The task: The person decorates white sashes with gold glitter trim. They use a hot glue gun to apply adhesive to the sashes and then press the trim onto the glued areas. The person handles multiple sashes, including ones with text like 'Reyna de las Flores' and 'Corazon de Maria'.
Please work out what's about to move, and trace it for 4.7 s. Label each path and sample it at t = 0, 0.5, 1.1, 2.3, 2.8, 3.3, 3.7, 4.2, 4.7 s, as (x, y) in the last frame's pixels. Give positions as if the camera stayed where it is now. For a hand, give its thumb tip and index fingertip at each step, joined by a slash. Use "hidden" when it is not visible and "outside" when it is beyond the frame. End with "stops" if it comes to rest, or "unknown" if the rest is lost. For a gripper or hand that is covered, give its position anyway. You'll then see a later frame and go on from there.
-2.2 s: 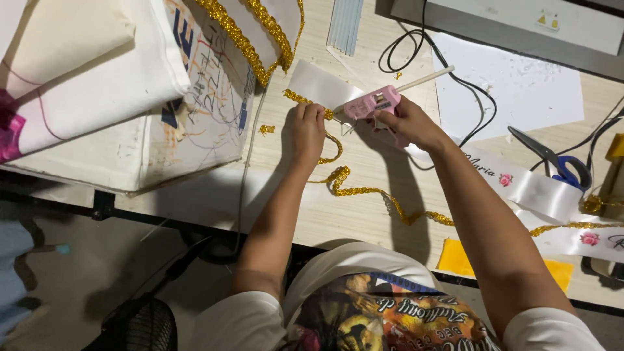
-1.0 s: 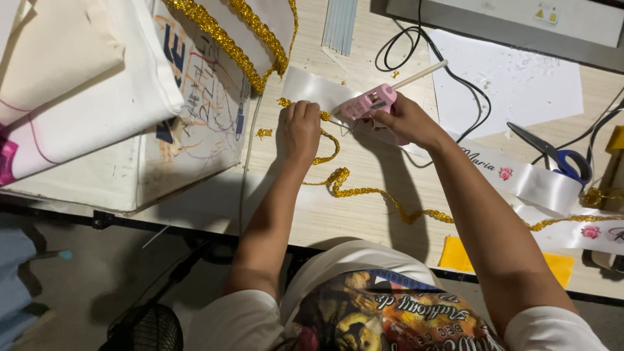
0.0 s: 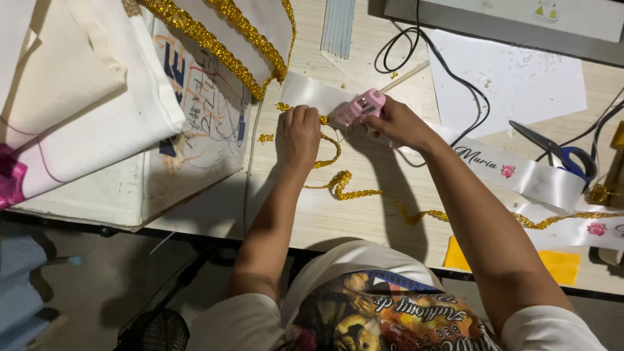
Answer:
pink hot glue gun: (361, 107) (360, 106) (360, 105) (393, 118) (411, 126) (424, 134) (452, 146) (563, 92) (555, 89)
white 'Corazon de Maria' sash: (447, 146) (446, 145) (446, 143) (465, 156) (477, 162) (484, 162) (417, 133) (438, 140) (438, 140)
left hand: (317, 115)/(314, 114) (317, 116)/(315, 113) (318, 115)/(315, 113) (319, 115)/(317, 113) (321, 115)/(319, 113) (323, 116)/(321, 114) (326, 118)/(324, 115) (338, 126)/(326, 111) (323, 124)/(318, 118)
right hand: (364, 119)/(367, 114) (361, 117)/(365, 114) (362, 115)/(368, 114) (394, 128)/(397, 128) (409, 134)/(412, 137) (421, 144)/(425, 143) (449, 155)/(452, 160) (539, 103)/(550, 99) (394, 165)/(390, 157)

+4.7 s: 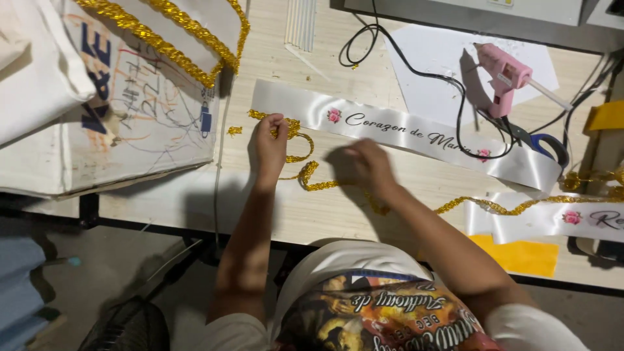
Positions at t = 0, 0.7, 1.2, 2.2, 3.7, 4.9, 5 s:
long gold glitter trim strand: (308, 174) (306, 182) (310, 180) (321, 183) stops
left hand: (285, 123)/(279, 117) (286, 131)/(287, 126) (293, 135)/(293, 130) (299, 132)/(293, 131) stops
right hand: (357, 159)/(352, 151) (315, 149)/(315, 144) (355, 148)/(356, 146) (364, 156)/(362, 151) (356, 141)/(364, 143) (349, 153)/(352, 140) (349, 153)/(350, 142)

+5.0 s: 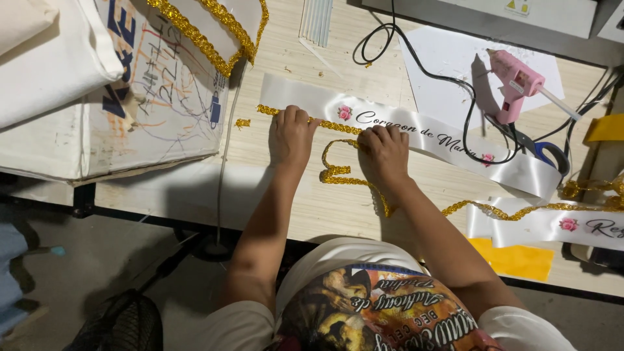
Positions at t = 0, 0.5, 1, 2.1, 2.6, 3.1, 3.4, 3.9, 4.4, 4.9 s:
left hand: (319, 123)/(304, 119) (324, 123)/(304, 115) (307, 117)/(294, 113) (310, 135)/(324, 122) (310, 137)/(324, 123) (317, 138)/(327, 127) (318, 137)/(327, 127) (318, 137)/(322, 129) (319, 138)/(324, 127) (322, 126)/(325, 120)
right hand: (363, 146)/(365, 134) (376, 143)/(378, 130) (337, 163)/(333, 132) (354, 160)/(355, 137) (355, 156)/(357, 138) (353, 157)/(357, 134) (353, 156)/(357, 135) (354, 157)/(359, 137) (359, 157)/(363, 138) (420, 147)/(415, 145)

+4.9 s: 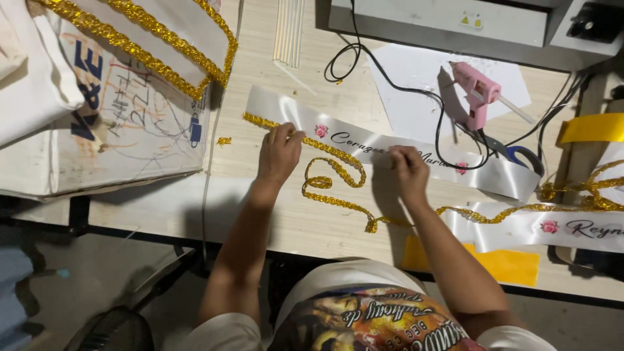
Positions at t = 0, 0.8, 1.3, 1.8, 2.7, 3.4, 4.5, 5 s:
white 'Corazon de Maria' sash: (388, 148) (388, 150) (377, 144) (379, 144) (382, 145) (373, 134) stops
long gold glitter trim strand: (319, 182) (312, 181) (308, 179) (310, 180) (310, 178) (314, 174) (318, 176) (384, 161)
left hand: (298, 139)/(300, 132) (265, 114)/(243, 105) (262, 99)/(240, 82) (261, 96)/(236, 93) (249, 82)/(235, 78) (254, 104)/(237, 91) (327, 134)/(321, 133) (323, 133)/(320, 131)
right hand: (394, 155)/(389, 154) (314, 160)/(309, 144) (294, 147)/(302, 136) (311, 134)/(308, 123) (320, 174)/(318, 163) (364, 151)/(366, 152) (349, 163)/(355, 144) (424, 181)/(428, 163)

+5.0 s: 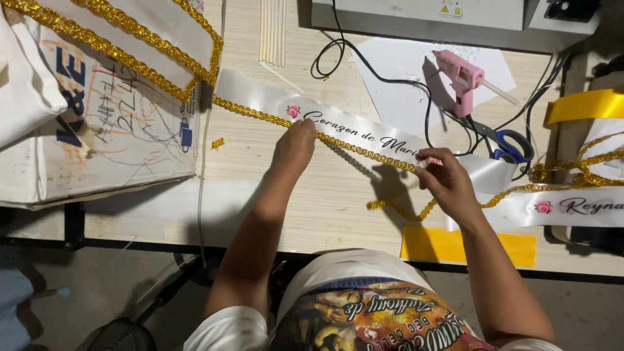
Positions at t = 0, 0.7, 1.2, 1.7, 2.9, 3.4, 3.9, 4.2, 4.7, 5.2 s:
pink hot glue gun: (461, 73) (461, 73) (461, 73) (461, 73) (461, 73) (461, 73) (459, 79) (448, 72) (503, 57) (349, 118)
white 'Corazon de Maria' sash: (363, 134) (359, 136) (359, 136) (354, 138) (352, 137) (370, 144) (360, 136) (361, 138) (361, 138) (361, 143)
long gold glitter trim strand: (375, 157) (349, 182) (349, 177) (306, 185) (307, 186) (312, 187) (307, 183) stops
left hand: (313, 135)/(309, 133) (319, 141)/(307, 144) (324, 163)/(316, 152) (302, 138)/(297, 132) (310, 139)/(305, 136) (318, 138)/(314, 134) (298, 133)/(294, 132) (301, 131)/(298, 129) (299, 126)/(294, 126) (297, 126)/(293, 121)
right hand: (416, 173)/(418, 156) (312, 201)/(299, 188) (319, 202)/(309, 195) (356, 154)/(356, 141) (353, 142)/(349, 135) (372, 143)/(372, 135) (460, 104)/(483, 101) (452, 87)/(459, 77) (476, 84)/(481, 61) (356, 125)/(356, 122)

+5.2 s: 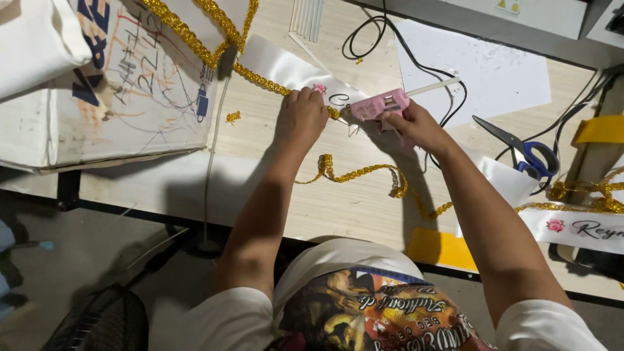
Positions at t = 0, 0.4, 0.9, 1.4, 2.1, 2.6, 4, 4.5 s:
pink hot glue gun: (382, 105) (372, 105) (369, 103) (376, 106) (402, 117) (416, 123) (518, 79) (516, 82)
white 'Corazon de Maria' sash: (388, 134) (384, 136) (382, 135) (382, 134) (371, 112) (382, 115) (385, 127) (385, 127)
left hand: (323, 107)/(319, 101) (321, 107)/(317, 99) (320, 106)/(316, 97) (319, 104)/(315, 97) (320, 106)/(316, 98) (321, 106)/(316, 99) (318, 121)/(315, 109) (320, 123)/(316, 109)
right hand: (386, 114)/(385, 111) (374, 114)/(377, 115) (370, 113)/(374, 115) (376, 116)/(382, 118) (400, 126)/(406, 130) (412, 131)/(417, 134) (501, 113)/(522, 110) (377, 175)/(373, 165)

